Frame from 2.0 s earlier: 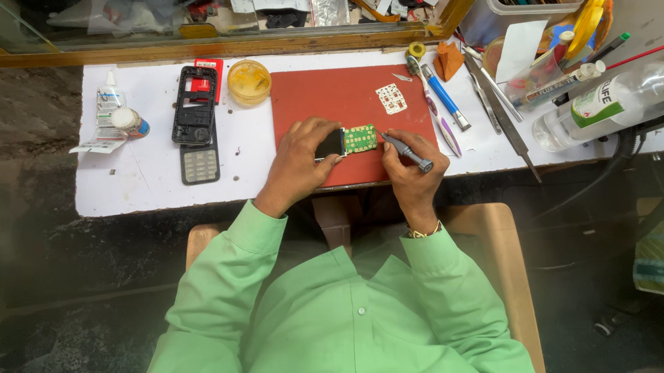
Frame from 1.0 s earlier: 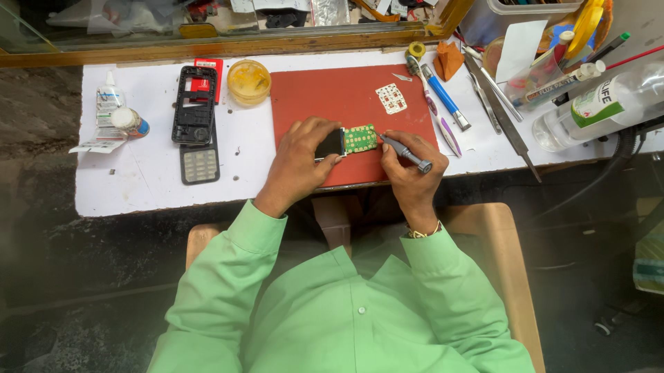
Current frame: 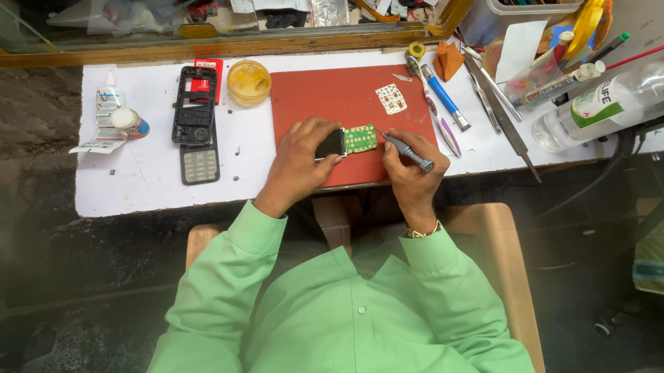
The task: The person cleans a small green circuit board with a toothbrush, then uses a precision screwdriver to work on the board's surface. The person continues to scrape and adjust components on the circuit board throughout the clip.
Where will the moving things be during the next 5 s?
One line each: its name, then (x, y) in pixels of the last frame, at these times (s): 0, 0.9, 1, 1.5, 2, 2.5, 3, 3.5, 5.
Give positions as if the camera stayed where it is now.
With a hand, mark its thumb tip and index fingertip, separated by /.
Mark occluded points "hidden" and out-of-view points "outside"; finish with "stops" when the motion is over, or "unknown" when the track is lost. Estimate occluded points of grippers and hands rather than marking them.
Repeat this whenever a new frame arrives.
grey precision screwdriver: (408, 151) (405, 151) (403, 155) (385, 161) stops
right hand: (390, 143)/(393, 130) (387, 143)/(389, 130) (386, 147)/(388, 134) (369, 153)/(372, 140) stops

